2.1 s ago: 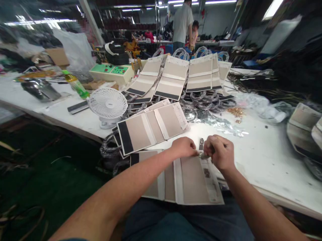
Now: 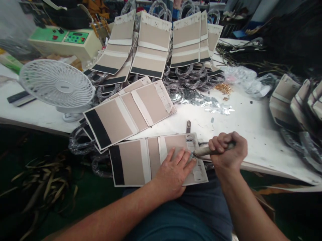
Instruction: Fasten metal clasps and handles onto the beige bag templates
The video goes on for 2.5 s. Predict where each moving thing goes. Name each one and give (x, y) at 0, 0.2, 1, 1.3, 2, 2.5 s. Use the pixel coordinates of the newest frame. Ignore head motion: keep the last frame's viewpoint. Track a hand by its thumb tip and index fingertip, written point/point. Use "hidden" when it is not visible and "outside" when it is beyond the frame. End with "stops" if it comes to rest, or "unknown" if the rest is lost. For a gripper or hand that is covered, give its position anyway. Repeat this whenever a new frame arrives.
beige and burgundy bag panel with handles: (156, 161) (156, 161) (154, 163) (155, 163) (160, 216) outside
metal hand tool with dark handle: (210, 149) (201, 152) (189, 155) (197, 157) (298, 194) hidden
right hand: (232, 132)/(228, 143) (207, 135)/(204, 150) (192, 139)/(196, 157) (204, 142)/(203, 159) (265, 184)/(250, 126) unknown

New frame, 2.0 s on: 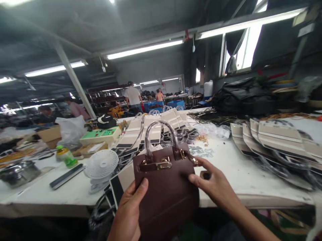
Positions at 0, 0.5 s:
beige and burgundy bag panel with handles: (167, 191) (179, 198)
left hand: (148, 178)/(148, 169) (161, 180)/(160, 171)
right hand: (189, 172)/(190, 158) (196, 157)/(196, 169)

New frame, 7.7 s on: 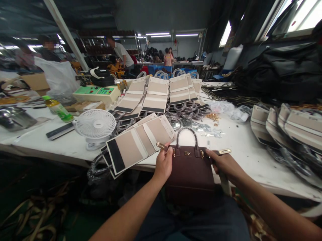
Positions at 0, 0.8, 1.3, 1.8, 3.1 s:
beige and burgundy bag panel with handles: (190, 174) (189, 166) (188, 166) (184, 164) (186, 159)
metal hand tool with dark handle: (224, 181) (222, 163) (199, 154) (191, 165) (186, 163)
left hand: (172, 148)/(172, 144) (180, 158)/(182, 153) stops
right hand: (206, 149)/(211, 162) (216, 140)/(218, 148) (208, 148)/(202, 150) (194, 169)/(190, 158) (186, 164)/(184, 153)

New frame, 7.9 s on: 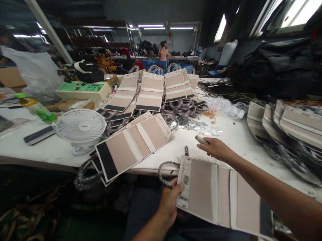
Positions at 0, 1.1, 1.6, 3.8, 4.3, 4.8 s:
beige and burgundy bag panel with handles: (224, 196) (233, 195) (227, 189) (217, 172) (207, 167) (215, 176)
metal hand tool with dark handle: (203, 141) (202, 173) (197, 169) (193, 166) (191, 167) (189, 169)
left hand: (187, 183)/(186, 179) (188, 180)/(186, 180) (188, 178)/(186, 178) (186, 178)/(184, 160) (182, 167)/(182, 160) (188, 177)/(185, 161)
right hand: (199, 145)/(200, 146) (207, 157)/(213, 169) (203, 157)/(207, 169) (191, 165)/(190, 168) unknown

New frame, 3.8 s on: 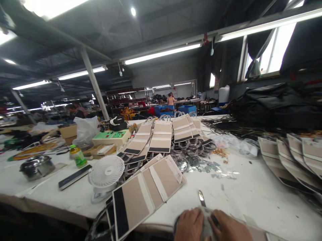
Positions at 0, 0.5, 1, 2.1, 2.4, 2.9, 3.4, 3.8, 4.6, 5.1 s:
beige and burgundy bag panel with handles: (249, 234) (236, 227) (246, 240) (236, 227) (247, 240) outside (212, 231) (208, 227) (252, 233) (258, 238)
metal hand tool with dark handle: (215, 222) (214, 224) (212, 227) (226, 182) (231, 199) (213, 204) (213, 211) (213, 213) hidden hidden
small flat metal washer: hidden hidden hidden hidden (212, 192) (204, 207) hidden hidden hidden hidden
left hand: outside/(204, 213) (204, 224)/(202, 212) (211, 240)/(204, 213) (200, 222)/(202, 210) (210, 239)/(205, 213) (211, 238)/(206, 212) (210, 237)/(205, 216) (204, 226)/(204, 215) (202, 227)/(198, 204) (208, 215)/(200, 214)

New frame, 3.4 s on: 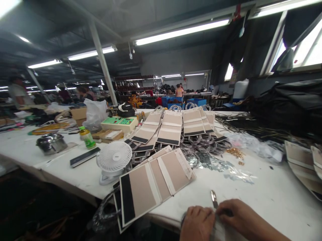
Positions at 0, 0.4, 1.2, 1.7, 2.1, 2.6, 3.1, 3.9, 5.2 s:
beige and burgundy bag panel with handles: (224, 233) (218, 227) outside outside outside outside outside hidden outside
metal hand tool with dark handle: (227, 214) (226, 215) hidden hidden hidden (248, 210) (232, 207) (217, 193) (235, 209)
left hand: (221, 238)/(216, 215) (214, 225)/(214, 214) (213, 227)/(208, 202) (221, 217)/(212, 213) (215, 212)/(212, 211) (219, 214)/(215, 212) (220, 213)/(213, 208) unknown
right hand: (224, 218)/(216, 220) (223, 217)/(215, 218) (225, 224)/(217, 221) (226, 220)/(219, 220) (225, 217)/(220, 216) (259, 191)/(263, 211) (234, 191)/(239, 211) (204, 187)/(216, 204) (230, 189)/(237, 211)

